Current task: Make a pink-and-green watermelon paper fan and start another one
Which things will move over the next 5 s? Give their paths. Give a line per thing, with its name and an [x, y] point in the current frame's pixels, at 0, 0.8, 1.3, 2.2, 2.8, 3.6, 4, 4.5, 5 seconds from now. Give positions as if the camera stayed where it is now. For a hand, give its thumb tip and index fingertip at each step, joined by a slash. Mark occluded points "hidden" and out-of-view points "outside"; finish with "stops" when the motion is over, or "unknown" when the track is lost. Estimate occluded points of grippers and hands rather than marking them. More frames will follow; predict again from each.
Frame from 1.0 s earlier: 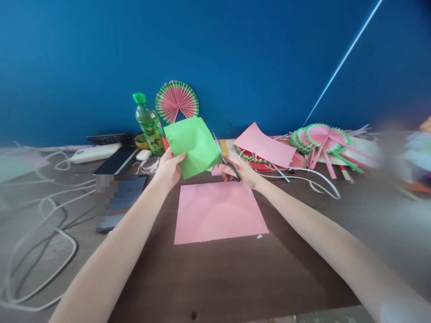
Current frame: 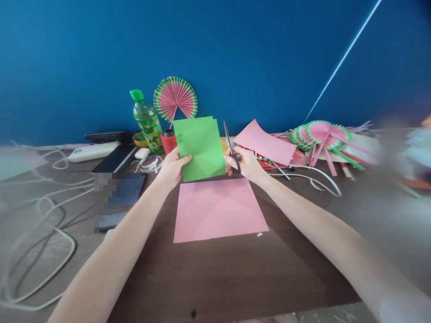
green paper sheet: [200, 149] [190, 146] [190, 145] [182, 137] [182, 138] [182, 139] [183, 139] [183, 140] [189, 143]
black-handled scissors: [232, 153] [250, 143] [254, 141] [224, 159] stops
left hand: [195, 158]/[193, 145] [187, 155]/[186, 149] [187, 155]/[186, 149] [181, 150]/[178, 139] [181, 151]/[180, 144] [181, 151]/[179, 142] [180, 152]/[179, 144] [184, 154]/[180, 141] [190, 157]/[187, 143]
right hand: [221, 159]/[227, 158] [241, 149]/[244, 148] [243, 146]/[249, 144] [216, 168]/[223, 167] stops

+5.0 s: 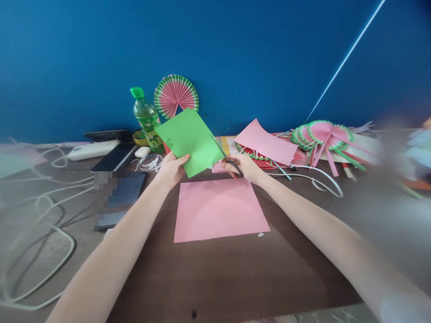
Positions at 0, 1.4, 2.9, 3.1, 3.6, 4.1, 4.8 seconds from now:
green paper sheet: [190, 142] [198, 154] [201, 157] [202, 158] [203, 160] [204, 161] [210, 166]
black-handled scissors: [226, 159] [227, 165] [228, 164] [228, 164] [230, 163] [230, 164] [234, 167]
left hand: [191, 156]/[188, 142] [195, 163]/[195, 158] [201, 167]/[201, 162] [202, 168]/[202, 163] [205, 171]/[204, 166] [205, 171]/[205, 166] [204, 167]/[207, 164]

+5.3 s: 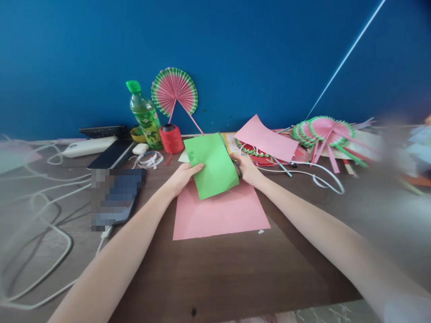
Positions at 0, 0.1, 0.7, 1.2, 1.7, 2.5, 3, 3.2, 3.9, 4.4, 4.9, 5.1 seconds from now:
green paper sheet: [211, 165] [211, 165] [211, 165] [198, 153] [182, 146] [185, 147] [185, 147] [184, 147] [184, 147] [184, 148] [184, 147] [180, 141]
left hand: [205, 165]/[208, 164] [206, 165]/[209, 164] [205, 165]/[209, 164] [192, 157]/[195, 153] [180, 153]/[183, 146] [183, 153]/[187, 149] [187, 156]/[186, 147] [186, 156]/[185, 146] [186, 156]/[183, 144] [186, 155]/[183, 146] [192, 158]/[185, 146] [187, 154]/[181, 141]
right hand: [225, 167]/[225, 166] [225, 167]/[225, 166] [229, 165]/[224, 166] [226, 157]/[228, 165] [226, 165]/[225, 170] [224, 167]/[225, 171] [224, 170]/[224, 171] [224, 171]/[224, 172] [224, 172]/[226, 173] [223, 172]/[225, 173] [223, 172]/[226, 173] [226, 171]/[229, 174]

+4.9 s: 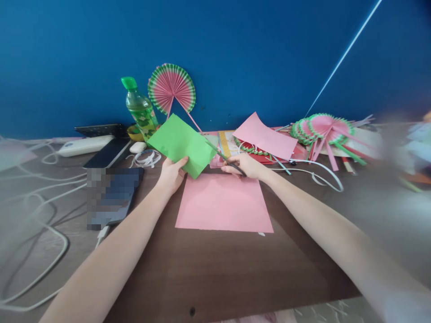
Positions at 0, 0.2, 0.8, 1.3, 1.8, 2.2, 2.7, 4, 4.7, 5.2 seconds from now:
green paper sheet: [181, 145] [177, 139] [188, 143] [196, 147] [196, 148] [197, 149] [198, 149] [173, 151] stops
black-handled scissors: [225, 160] [228, 160] [227, 162] [225, 167] [225, 168] [225, 169] [225, 169] [234, 166] [244, 146] [247, 151]
long green paper strip: hidden hidden [210, 144] [218, 142] [219, 143] hidden hidden hidden [199, 198] [207, 199]
left hand: [190, 157]/[183, 144] [185, 153]/[178, 140] [187, 155]/[185, 146] [193, 157]/[191, 150] [194, 158]/[192, 151] [194, 158]/[192, 151] [195, 157]/[193, 151] [222, 173]/[226, 166] [219, 184]/[221, 185] [221, 186]/[222, 178]
right hand: [221, 171]/[224, 172] [224, 169]/[227, 173] [227, 175]/[228, 176] [226, 182]/[227, 182] [228, 183]/[227, 182] [229, 182]/[227, 182] [234, 181]/[227, 183] [233, 176]/[230, 182] [241, 157]/[241, 146] [249, 163]/[247, 148]

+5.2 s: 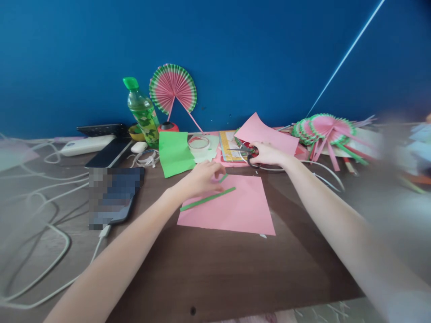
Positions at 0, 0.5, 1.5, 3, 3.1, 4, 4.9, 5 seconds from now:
white tape roll: [199, 143] [199, 143] [217, 127] [214, 136] [215, 136] [218, 146] [216, 154] [215, 154]
left hand: [222, 186]/[223, 178] [194, 164]/[197, 154] [215, 140]/[210, 140] [225, 152]/[228, 128] [226, 153]/[229, 130] [230, 148]/[234, 141] [218, 154]/[230, 152] [218, 155]/[229, 153]
right hand: [250, 163]/[248, 148] [250, 163]/[248, 152] [235, 132]/[232, 122] [226, 142]/[220, 133] [225, 144]/[219, 135] [226, 138]/[227, 142] [230, 127]/[236, 132] [231, 126]/[236, 132]

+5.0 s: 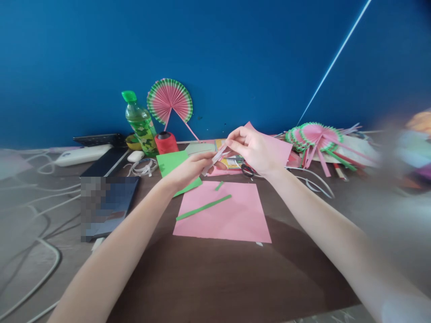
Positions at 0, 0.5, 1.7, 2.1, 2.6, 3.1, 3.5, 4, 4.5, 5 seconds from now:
long green paper strip: [204, 207] [204, 207] [204, 207] [204, 207] [215, 203] [216, 203] [216, 203] [213, 205] stops
white tape roll: [210, 165] [210, 165] [198, 164] [192, 167] [180, 172] stops
piece of white tape: [222, 150] [221, 152] [226, 153] [223, 156] [227, 172] [206, 191] [203, 193] [204, 206] stops
left hand: [213, 165]/[224, 163] [215, 164]/[227, 163] [197, 166]/[204, 162] [203, 185]/[202, 182] [221, 201]/[211, 200] [202, 197]/[206, 203] [200, 201]/[198, 206] [201, 211]/[195, 215] [201, 215]/[193, 217] [200, 215]/[193, 219]
right hand: [224, 139]/[230, 143] [225, 137]/[231, 142] [231, 137]/[235, 141] [226, 144]/[231, 149] [222, 157]/[225, 162] [207, 183]/[211, 179] [205, 187]/[214, 183] [213, 200]/[216, 198] [216, 204]/[217, 203] [215, 205]/[217, 202]

